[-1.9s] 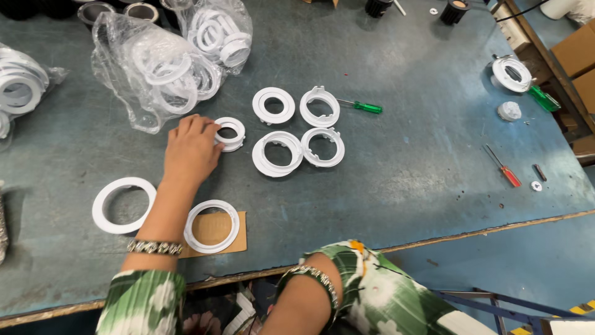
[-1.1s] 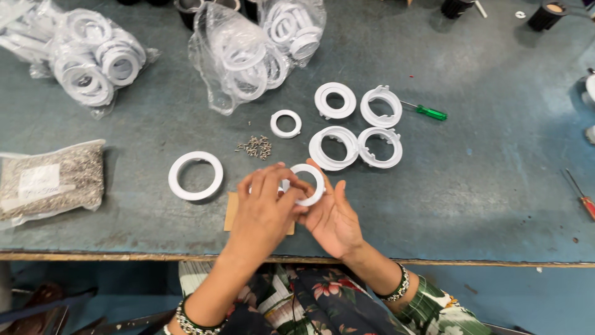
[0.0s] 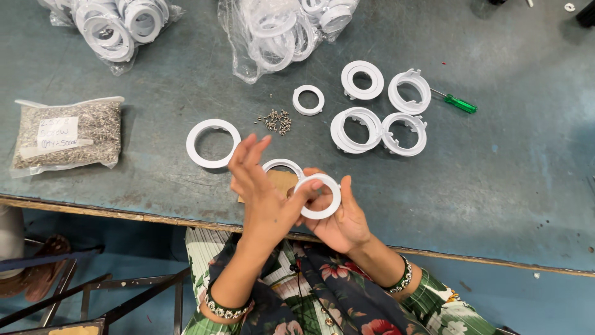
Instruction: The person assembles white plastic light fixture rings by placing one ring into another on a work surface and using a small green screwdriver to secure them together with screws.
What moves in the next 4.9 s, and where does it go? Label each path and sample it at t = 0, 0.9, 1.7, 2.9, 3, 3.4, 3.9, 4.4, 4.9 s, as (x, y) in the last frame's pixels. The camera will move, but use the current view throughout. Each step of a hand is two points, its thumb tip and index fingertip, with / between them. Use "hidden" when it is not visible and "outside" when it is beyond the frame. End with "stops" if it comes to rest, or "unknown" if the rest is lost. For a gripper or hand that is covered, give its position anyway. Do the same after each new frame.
small white inner ring: (317, 196) (297, 226) (282, 186) (277, 192) (277, 192) (277, 191) (277, 192) (281, 193) (282, 194)
white outer fixture ring: (282, 181) (282, 181) (281, 188) (276, 196) (276, 196) (276, 195) (276, 195) (281, 196) (282, 197)
left hand: (318, 185)/(264, 140) (266, 231)/(261, 221) (282, 209)/(279, 204) (266, 221)/(275, 208) (265, 220)/(275, 207) (267, 216)/(270, 205) (284, 207)/(283, 199) (290, 203)/(288, 197) (289, 203)/(287, 198)
right hand: (350, 176)/(305, 174) (326, 207)/(285, 207) (307, 203)/(298, 171) (295, 217)/(298, 190) (296, 217)/(299, 192) stops

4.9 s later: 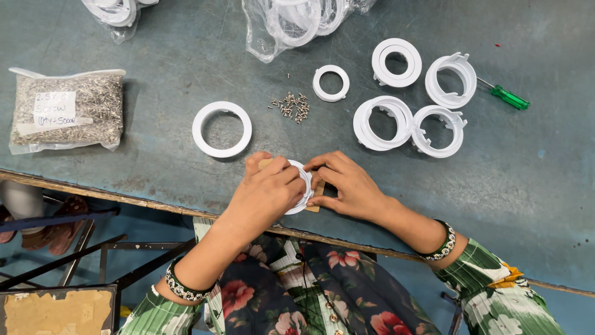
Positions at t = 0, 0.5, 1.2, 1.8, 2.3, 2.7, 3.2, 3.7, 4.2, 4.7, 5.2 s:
green screwdriver: (504, 94) (504, 94) (504, 94) (504, 94) (504, 94) (513, 73) (536, 114) (361, 184) (352, 186) (355, 182) (387, 175)
small metal screw: hidden hidden hidden hidden hidden hidden hidden hidden (308, 184) (312, 181) (337, 156)
left hand: (301, 193)/(300, 187) (249, 190)/(245, 185) (294, 213)/(294, 197) (278, 114)/(277, 111) (277, 106)/(278, 95) (302, 60)/(302, 50) (296, 79)/(293, 76) (303, 185)/(300, 164) (303, 183)/(304, 172) (303, 175)/(307, 170) (311, 122)/(317, 114)
right hand: (309, 207)/(315, 184) (308, 207)/(312, 183) (308, 208)/(309, 178) (315, 179)/(319, 166) (452, 95)/(441, 102) (504, 80)/(513, 68) (523, 118)/(523, 116) (368, 184)/(367, 169) (358, 188)/(357, 172) (363, 184)/(361, 169) (388, 180)/(384, 168)

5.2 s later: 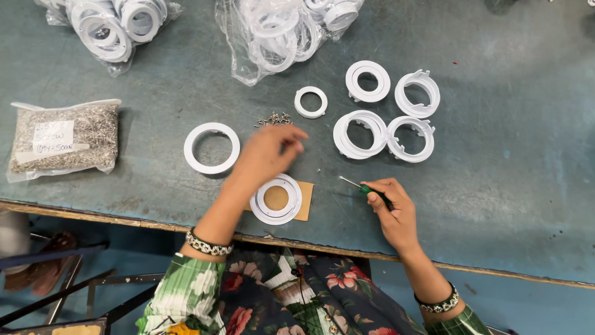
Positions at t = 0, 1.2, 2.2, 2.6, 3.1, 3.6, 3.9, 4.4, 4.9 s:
green screwdriver: (365, 189) (367, 188) (365, 187) (364, 188) (363, 189) (362, 189) (363, 190) (356, 193) (336, 182)
left hand: (294, 147)/(299, 139) (287, 112)/(285, 111) (291, 107)/(288, 104) (281, 103)/(280, 100) (292, 113)/(293, 111) (290, 113)/(289, 110) (292, 150)/(290, 146) (284, 173)/(287, 166) (261, 198)/(261, 192)
right hand: (368, 195)/(364, 185) (368, 195)/(364, 185) (367, 195)/(362, 185) (367, 195)/(361, 186) (366, 196)/(361, 186) (365, 196)/(361, 187) (366, 196)/(361, 187) (362, 196)/(358, 188) (332, 183)/(330, 173)

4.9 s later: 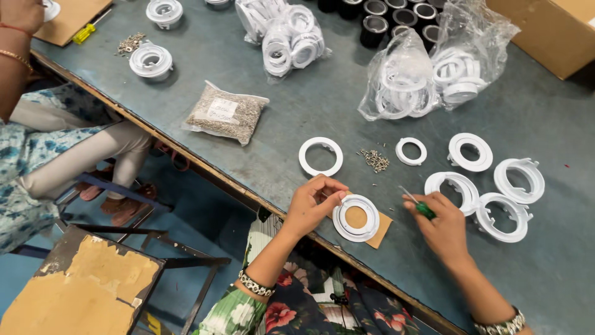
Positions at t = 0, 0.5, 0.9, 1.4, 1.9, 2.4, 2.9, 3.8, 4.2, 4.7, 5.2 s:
small white inner ring: (356, 217) (356, 217) (356, 217) (356, 217) (356, 217) (356, 217) (356, 217) (357, 196) (353, 193) stops
white outer fixture ring: (356, 218) (356, 218) (356, 218) (356, 218) (356, 218) (356, 218) (356, 218) (357, 197) (352, 195) stops
green screwdriver: (420, 207) (413, 197) (402, 203) (403, 239) (387, 231) (382, 229) (386, 229) (413, 234) (402, 232) (400, 231) (397, 228)
small metal screw: hidden hidden hidden hidden (349, 206) (348, 211) (354, 214) (381, 214) (371, 214) stops
left hand: (341, 195)/(342, 190) (328, 187)/(330, 182) (328, 183)/(330, 178) (327, 185)/(329, 180) (335, 198)/(343, 197) (338, 206)/(346, 209) (346, 212)/(352, 210) (365, 220)/(365, 206) (361, 216)/(363, 202) stops
right hand: (406, 208)/(408, 198) (403, 202)/(400, 192) (397, 207)/(393, 196) (391, 240)/(389, 232) (386, 239)/(386, 223) (382, 236)/(389, 224) (386, 236)/(393, 225) (410, 241)/(417, 229) (402, 241)/(407, 229) (398, 239)/(403, 227) (397, 234)/(399, 221)

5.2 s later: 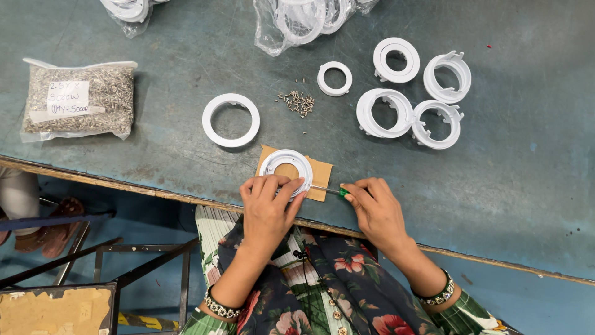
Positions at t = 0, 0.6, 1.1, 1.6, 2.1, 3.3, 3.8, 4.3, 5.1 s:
green screwdriver: (343, 193) (342, 195) (344, 195) (344, 193) (345, 195) (351, 184) (349, 184) (365, 177) (353, 183)
left hand: (304, 193)/(301, 180) (303, 191)/(300, 178) (303, 193)/(300, 178) (303, 194)/(299, 180) (303, 194)/(299, 180) (307, 199)/(279, 153) (284, 198)/(309, 158) (302, 130)/(302, 125) (298, 162)/(309, 163)
right hand: (345, 198)/(343, 186) (334, 200)/(342, 184) (336, 199)/(345, 185) (337, 198)/(346, 187) (337, 199)/(347, 187) (336, 183)/(331, 173) (336, 185)/(331, 175) (355, 180)/(351, 167) (350, 190)/(360, 180)

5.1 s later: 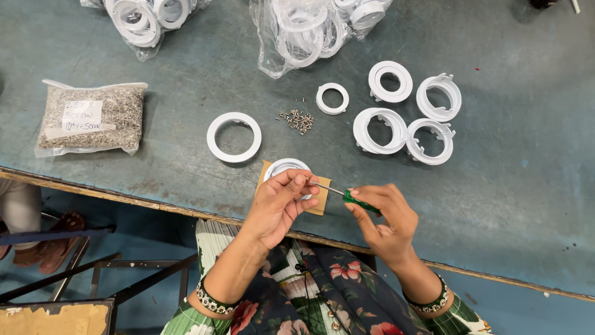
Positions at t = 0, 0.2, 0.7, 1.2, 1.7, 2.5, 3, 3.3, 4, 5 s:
small metal screw: (312, 182) (312, 182) (315, 184) (324, 187) (314, 193) (311, 192) hidden hidden hidden hidden
left hand: (297, 177)/(308, 177) (301, 180)/(311, 180) (308, 185)/(315, 180) (308, 199)/(301, 184) (306, 199)/(302, 187) (304, 197)/(301, 186) (305, 197)/(301, 186) (305, 201)/(302, 186) stops
right hand: (347, 203)/(356, 194) (348, 204)/(356, 194) (349, 203)/(356, 196) (357, 205)/(361, 193) (347, 210)/(350, 196) (344, 207)/(342, 193) (339, 207)/(342, 193) (339, 209)/(346, 197) (339, 209)/(343, 196) (339, 209)/(348, 201)

